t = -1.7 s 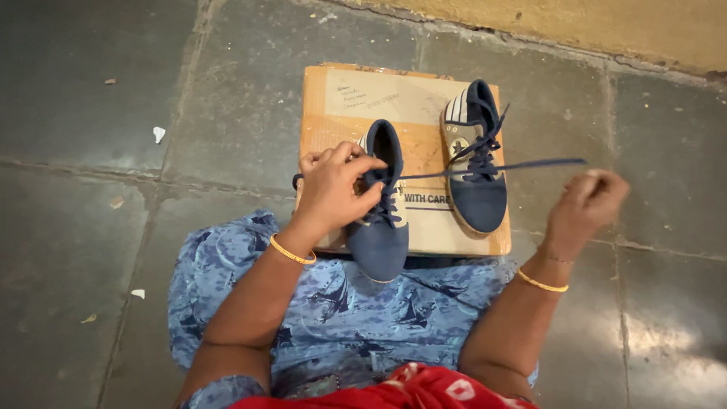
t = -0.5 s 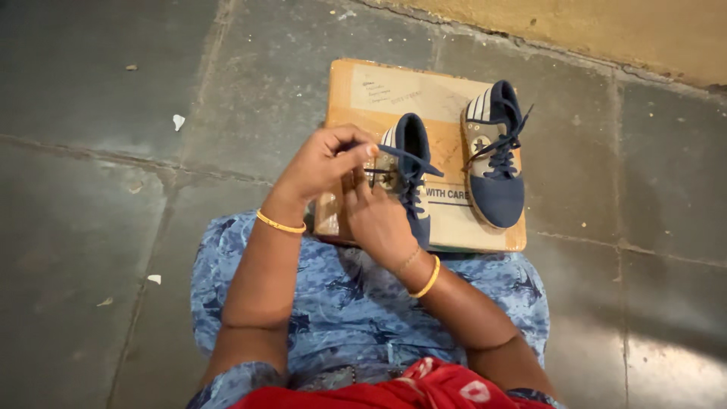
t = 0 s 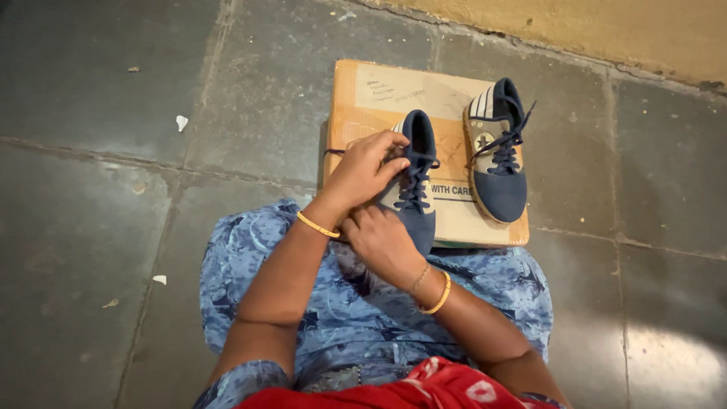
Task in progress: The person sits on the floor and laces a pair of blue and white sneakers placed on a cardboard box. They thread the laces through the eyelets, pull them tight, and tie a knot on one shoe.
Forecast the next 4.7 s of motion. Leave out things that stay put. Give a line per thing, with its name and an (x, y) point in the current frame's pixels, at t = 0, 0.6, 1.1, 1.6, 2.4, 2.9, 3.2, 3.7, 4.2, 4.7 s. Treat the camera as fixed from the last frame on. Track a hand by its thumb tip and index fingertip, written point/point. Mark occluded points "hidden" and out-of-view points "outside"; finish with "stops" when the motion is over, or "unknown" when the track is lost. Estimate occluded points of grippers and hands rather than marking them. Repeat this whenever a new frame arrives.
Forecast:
blue and white sneaker: (413, 184) (408, 198) (405, 194) (404, 197) (409, 196) (401, 195) (395, 197) (401, 198) (396, 200) (394, 211)
left hand: (402, 163)/(401, 145) (411, 177)/(421, 145) (408, 161)/(415, 143) (424, 183)/(427, 179) (422, 159)/(420, 154) (396, 166)/(396, 152) (379, 163)/(373, 157) (392, 148)/(403, 152) (402, 161)/(398, 151) (409, 183)/(423, 167)
right hand: (354, 236)/(351, 225) (461, 143)/(467, 112) (410, 192)/(419, 162) (424, 198)/(426, 190) (440, 173)/(452, 155) (456, 169)/(456, 164) (456, 173)/(458, 168) (477, 162)/(464, 167) (436, 161)/(431, 152) (422, 180)/(436, 167)

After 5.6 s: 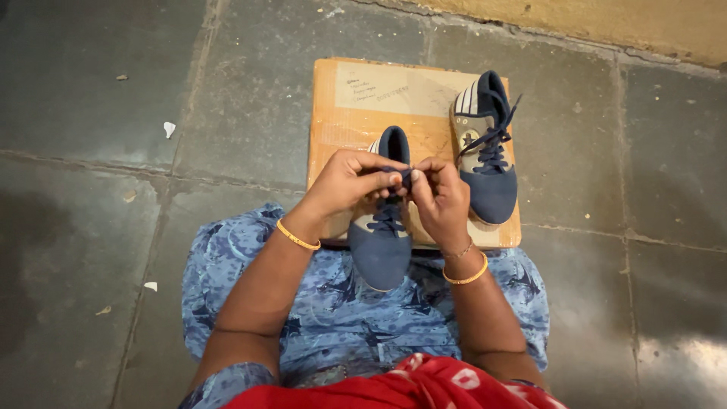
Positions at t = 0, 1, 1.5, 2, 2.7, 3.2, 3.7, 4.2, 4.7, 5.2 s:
navy blue shoelace: (400, 178) (395, 185) (393, 184) (390, 180) (388, 184) (395, 186) (390, 189) (387, 191) (393, 182) (388, 192)
left hand: (394, 178)/(405, 169) (388, 176)/(392, 185) (382, 161)/(382, 162) (376, 146)/(369, 145) (370, 182)/(364, 168) (396, 203)/(381, 195) (380, 219)/(370, 217) (376, 203)/(366, 181) (354, 145)/(354, 148) (391, 166)/(400, 150)
right hand: (415, 172)/(416, 168) (402, 190)/(405, 179) (411, 199)/(416, 192) (412, 212)/(417, 205) (410, 215)/(418, 199) (412, 189)/(403, 166) (416, 186)/(394, 164) (418, 182)/(408, 163) (444, 170)/(441, 163) (424, 227)/(415, 218)

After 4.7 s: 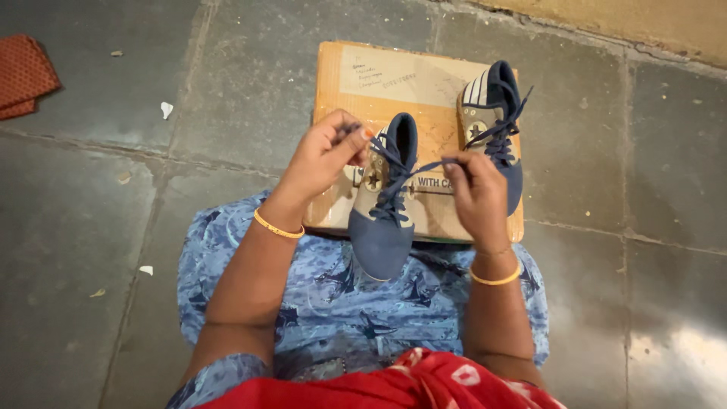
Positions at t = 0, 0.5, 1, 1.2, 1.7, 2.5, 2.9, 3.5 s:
left hand: (363, 134)/(362, 137) (401, 157)/(411, 141) (385, 195)/(382, 182) (378, 183)/(376, 173) (378, 179)/(377, 171) (392, 187)/(388, 171) (405, 163)/(385, 160) (388, 169)/(392, 166)
right hand: (452, 164)/(450, 156) (430, 221)/(422, 211) (424, 163)/(415, 150) (432, 159)/(435, 153) (405, 189)/(415, 185) (417, 183)/(419, 171) (398, 188)/(406, 178) (402, 183)/(406, 177)

